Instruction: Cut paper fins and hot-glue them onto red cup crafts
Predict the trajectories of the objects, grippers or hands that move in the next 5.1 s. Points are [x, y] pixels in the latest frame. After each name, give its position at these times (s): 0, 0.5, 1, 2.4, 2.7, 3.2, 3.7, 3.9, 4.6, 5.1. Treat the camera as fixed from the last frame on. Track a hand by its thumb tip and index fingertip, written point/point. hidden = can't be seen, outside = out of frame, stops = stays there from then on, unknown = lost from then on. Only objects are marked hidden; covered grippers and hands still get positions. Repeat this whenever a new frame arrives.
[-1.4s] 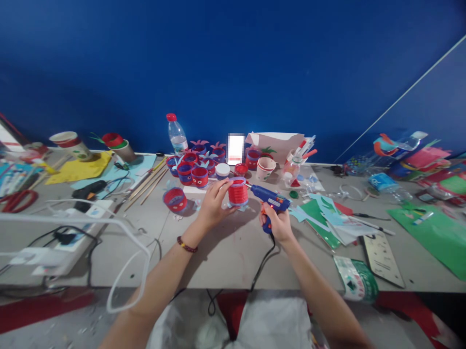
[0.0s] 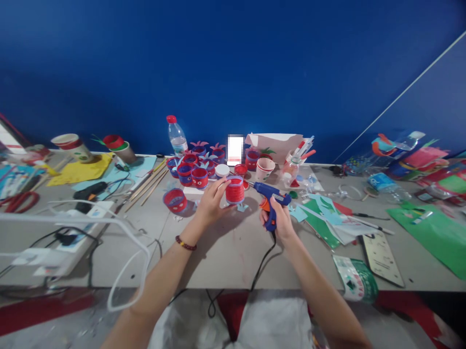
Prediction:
blue hot glue gun: [272, 198] [269, 199] [272, 195] [262, 228] [260, 236] [258, 238] stops
red cup craft with blue trim: [234, 190] [234, 193] [231, 188] [225, 183] [226, 185] stops
left hand: [235, 204]/[231, 181] [236, 205]/[234, 184] [235, 201]/[221, 177] [229, 195]/[215, 174] [230, 197]/[217, 175] [231, 199]/[222, 176] stops
right hand: [271, 197]/[264, 206] [267, 199]/[261, 208] [274, 194]/[262, 203] [262, 249]/[261, 234] [265, 257]/[263, 242] [265, 256]/[261, 243] [265, 256]/[263, 248] [266, 259]/[267, 254] [256, 214]/[254, 211] [242, 205]/[242, 202]

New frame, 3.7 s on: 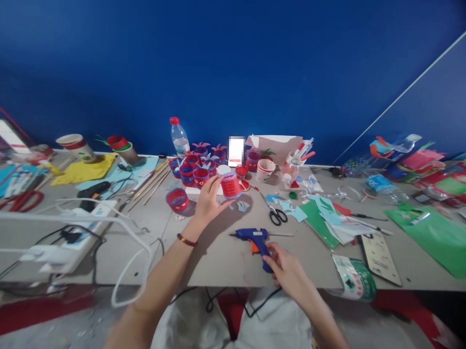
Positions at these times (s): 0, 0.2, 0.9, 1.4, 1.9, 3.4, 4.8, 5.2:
red cup craft with blue trim: [230, 187] [231, 187] [230, 186] [230, 186] [231, 187] [234, 190] [240, 196] [240, 196]
light blue paper fin: [242, 207] [242, 207] [242, 207] [242, 207] [242, 205] [252, 178] [242, 182] [241, 182]
left hand: [233, 199]/[224, 176] [233, 200]/[225, 176] [234, 199]/[224, 176] [233, 199]/[224, 176] [233, 199]/[225, 177] [235, 203]/[229, 178] [239, 211]/[236, 183] [239, 211]/[236, 183]
right hand: [265, 255]/[263, 247] [267, 257]/[267, 253] [257, 214]/[255, 211] [243, 205]/[243, 202] [243, 208]/[243, 202] [256, 177]/[257, 175] [246, 180]/[241, 176] [243, 187]/[239, 178]

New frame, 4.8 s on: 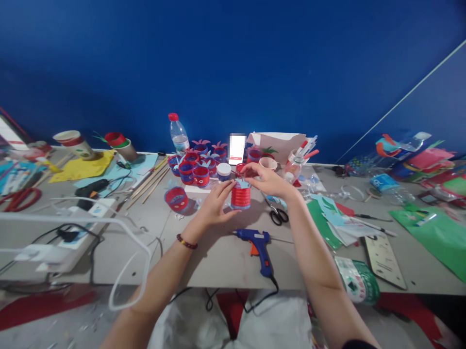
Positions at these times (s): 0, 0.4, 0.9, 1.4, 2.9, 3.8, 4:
light blue paper fin: [242, 182] [242, 182] [241, 181] [241, 181] [233, 190] stops
left hand: [239, 211]/[237, 182] [239, 211]/[237, 182] [238, 209]/[235, 182] [238, 210]/[235, 181] [232, 194]/[231, 193] [233, 196]/[230, 196] [232, 194]/[229, 196]
right hand: [246, 179]/[241, 175] [244, 186]/[239, 177] [243, 184]/[238, 178] [243, 184]/[238, 177] [235, 193]/[236, 193] stops

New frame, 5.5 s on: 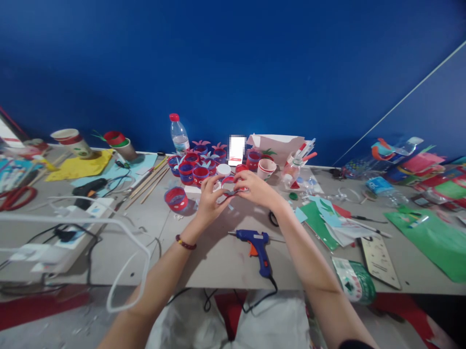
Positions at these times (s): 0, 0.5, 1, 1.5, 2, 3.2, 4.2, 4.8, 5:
red cup craft with blue trim: [229, 188] [228, 187] [227, 187] [226, 187] [226, 187] [229, 193] [226, 185] [216, 179] [219, 180]
left hand: [231, 196]/[230, 194] [231, 196]/[230, 193] [229, 194]/[230, 194] [229, 194]/[230, 195] [231, 197]/[231, 196] [232, 201]/[232, 196] [223, 187]/[220, 177] [225, 188]/[210, 172] [228, 190]/[214, 172]
right hand: [236, 191]/[233, 195] [236, 192]/[233, 195] [235, 191]/[231, 193] [235, 190]/[231, 194] [235, 192]/[232, 195] [236, 196]/[232, 195] [236, 190]/[232, 192] [232, 184]/[235, 169] [233, 185]/[234, 173]

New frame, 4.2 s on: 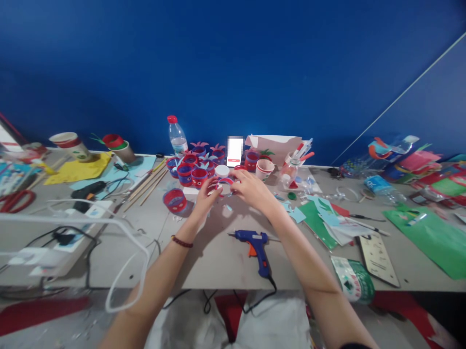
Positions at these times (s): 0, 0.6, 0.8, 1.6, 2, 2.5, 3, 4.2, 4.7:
red cup craft with blue trim: [224, 186] [214, 180] [217, 181] [238, 203] [231, 207] [226, 205] stops
light blue paper fin: hidden [231, 177] [231, 178] [229, 186] [228, 190] [224, 189] [225, 190] [218, 191] [217, 192]
left hand: [222, 188]/[218, 178] [223, 189]/[208, 173] [226, 191]/[212, 174] [223, 187]/[221, 192] [230, 194]/[228, 192] [226, 191]/[221, 192] [228, 193]/[225, 191] [225, 192]/[220, 187] [226, 191]/[222, 187]
right hand: [234, 190]/[230, 193] [230, 185]/[233, 170] [231, 186]/[233, 174] [238, 188]/[232, 178] [232, 190]/[228, 181] [230, 188]/[228, 189] [230, 191]/[229, 192] [248, 181]/[247, 183] [252, 193]/[253, 195]

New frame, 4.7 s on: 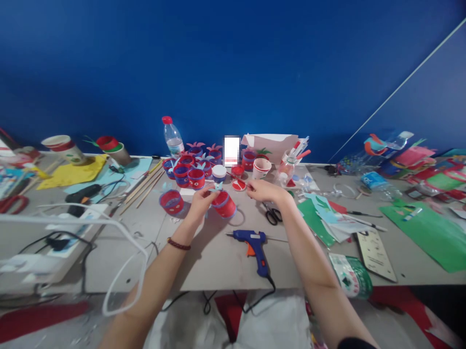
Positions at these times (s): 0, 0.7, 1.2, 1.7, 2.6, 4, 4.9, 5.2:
red cup craft with blue trim: [224, 204] [224, 205] [225, 203] [226, 203] [224, 204] [226, 197] [225, 192] [226, 190]
light blue paper fin: [214, 192] [216, 192] [220, 190] hidden hidden [226, 182] hidden hidden
left hand: [222, 191]/[219, 187] [223, 193]/[218, 188] [224, 194]/[219, 191] [219, 194]/[219, 192] [218, 194]/[219, 192] [231, 204]/[227, 185] [218, 186]/[221, 184] [210, 184]/[211, 183]
right hand: [250, 192]/[251, 195] [236, 186]/[235, 187] [228, 193]/[224, 191] [227, 192]/[224, 192] [227, 194]/[223, 193] [231, 182]/[233, 185] [228, 205]/[221, 180] [229, 200]/[225, 183]

